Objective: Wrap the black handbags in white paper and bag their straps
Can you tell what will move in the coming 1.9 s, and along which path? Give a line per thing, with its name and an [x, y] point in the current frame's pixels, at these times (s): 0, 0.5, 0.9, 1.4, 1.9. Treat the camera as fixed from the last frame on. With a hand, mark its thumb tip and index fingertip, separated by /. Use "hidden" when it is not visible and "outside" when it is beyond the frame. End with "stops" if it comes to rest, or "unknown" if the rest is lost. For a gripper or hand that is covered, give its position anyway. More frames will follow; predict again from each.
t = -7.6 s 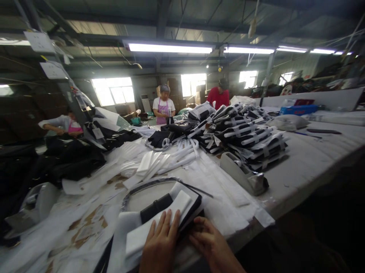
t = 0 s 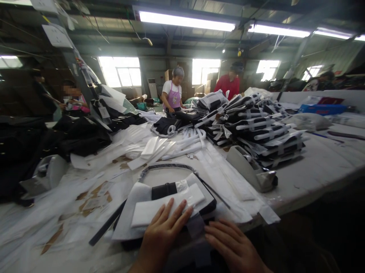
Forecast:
left hand: [177, 221]/[190, 210] [176, 222]/[189, 208] [186, 221]/[185, 202] [182, 218]/[190, 206] [183, 220]/[191, 208]
right hand: [219, 246]/[206, 237] [196, 213]/[189, 205] [195, 212]/[187, 205] [195, 215]/[191, 212] [215, 251]/[200, 247]

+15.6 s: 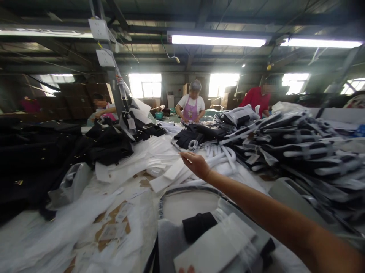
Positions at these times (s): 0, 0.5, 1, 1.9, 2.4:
black handbag with white padding: hidden hidden [200, 220] [197, 212] [203, 217]
white paper strip: hidden hidden [219, 200] [214, 191] [221, 197]
right hand: [181, 161]/[177, 154] [285, 207]/[274, 202] [282, 248]/[278, 255] outside/[202, 247] outside/[188, 249]

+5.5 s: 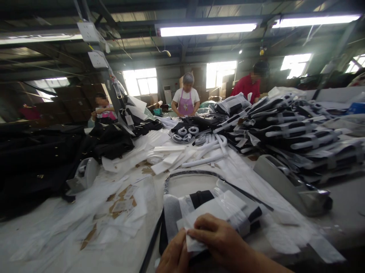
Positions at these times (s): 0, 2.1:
left hand: [190, 256]/[189, 237] [185, 245]/[198, 232]

